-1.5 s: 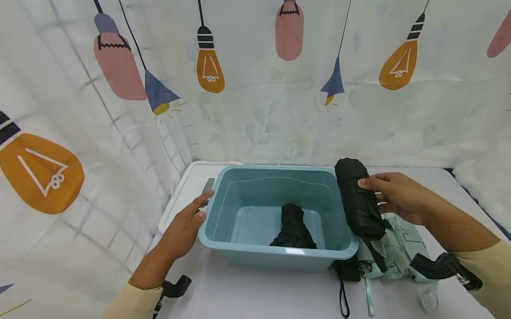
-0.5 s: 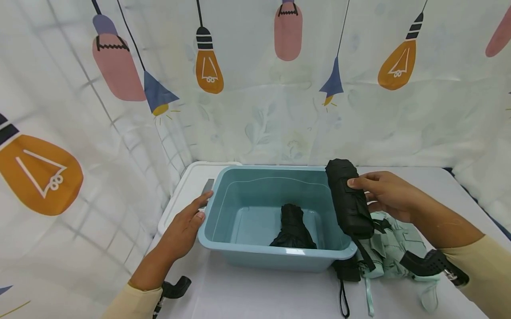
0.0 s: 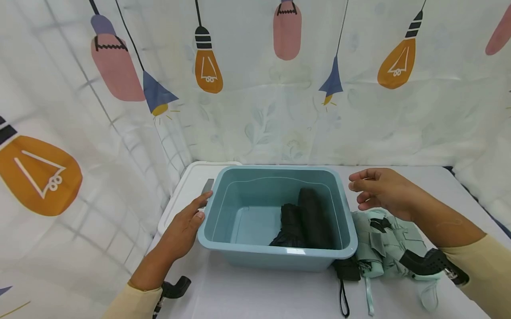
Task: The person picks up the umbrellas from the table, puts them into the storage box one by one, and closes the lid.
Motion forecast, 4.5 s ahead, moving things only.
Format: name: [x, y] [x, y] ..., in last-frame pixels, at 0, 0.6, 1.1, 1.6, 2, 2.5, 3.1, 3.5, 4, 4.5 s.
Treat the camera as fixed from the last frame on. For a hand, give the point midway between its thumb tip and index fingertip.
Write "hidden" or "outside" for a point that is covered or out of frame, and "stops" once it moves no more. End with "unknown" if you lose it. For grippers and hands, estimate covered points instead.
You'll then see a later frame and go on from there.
right hand: [344, 184] [357, 188] [376, 193] [393, 199] [407, 205] [419, 211] [419, 225] [415, 233] [412, 239] unknown

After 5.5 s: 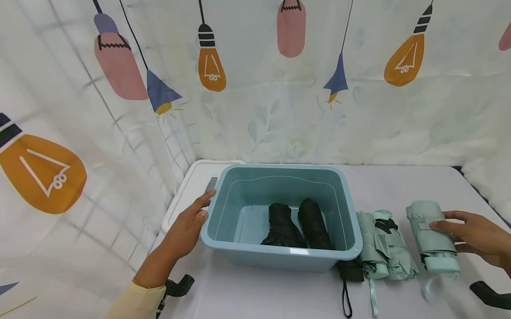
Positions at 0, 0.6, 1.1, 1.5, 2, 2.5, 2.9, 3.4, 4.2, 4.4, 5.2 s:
mint folded umbrella with loop strap: [432, 237] [430, 224] [427, 212] [422, 207] [416, 200] [411, 196] [403, 192] [394, 189] [377, 189] [374, 189] [358, 188]
right hand: [436, 221] [436, 208] [433, 196] [425, 190] [419, 183] [412, 178] [405, 175] [398, 174] [379, 173] [376, 172] [358, 170]

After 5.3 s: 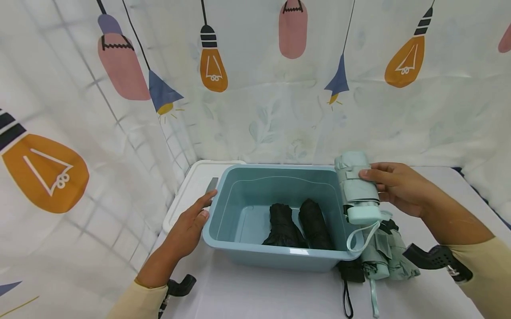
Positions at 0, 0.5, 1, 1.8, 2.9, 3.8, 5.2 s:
mint folded umbrella with loop strap: [358, 188] [346, 188] [336, 191] [323, 195] [291, 226] stops
right hand: [357, 171] [343, 172] [333, 173] [319, 178] [356, 178] [388, 194] [404, 228]

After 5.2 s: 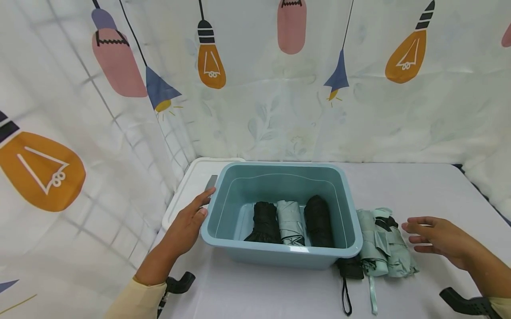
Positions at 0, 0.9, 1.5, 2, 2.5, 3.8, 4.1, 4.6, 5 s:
mint folded umbrella with black lining: [394, 244] [394, 244] [396, 245] [397, 247] [405, 236] hidden [410, 197] [398, 191] [388, 187]
right hand: [404, 225] [392, 237] unknown

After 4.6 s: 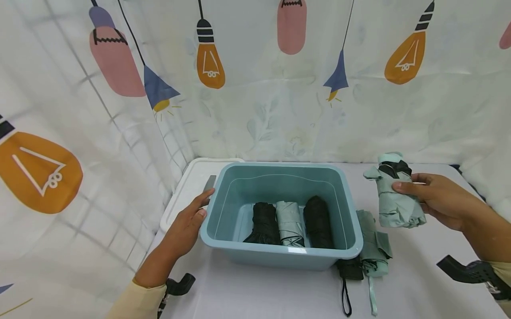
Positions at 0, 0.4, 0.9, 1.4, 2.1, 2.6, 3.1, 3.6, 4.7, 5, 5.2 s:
mint folded umbrella with black lining: [398, 191] [389, 188] [374, 187] [361, 188] [347, 190] [339, 192] [308, 223] stops
right hand: [399, 182] [390, 177] [374, 174] [359, 174] [343, 177] [337, 177] [340, 178] [351, 182] [375, 205] [378, 212] [378, 216]

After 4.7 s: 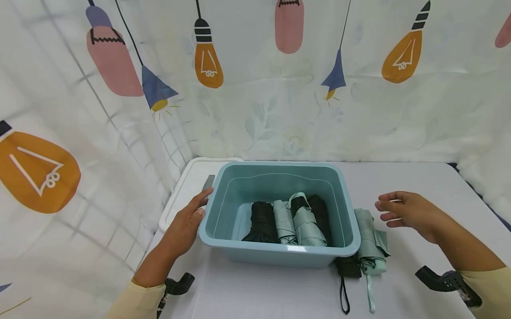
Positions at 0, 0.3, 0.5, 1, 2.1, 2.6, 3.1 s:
right hand: [373, 204] [376, 210] [375, 214] [371, 221] [364, 229] [367, 228] [373, 223]

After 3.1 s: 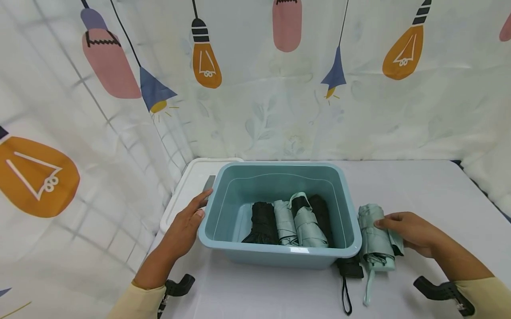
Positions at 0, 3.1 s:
mint folded umbrella with loose flap: [377, 237] [383, 186]
right hand: [375, 222] [384, 170]

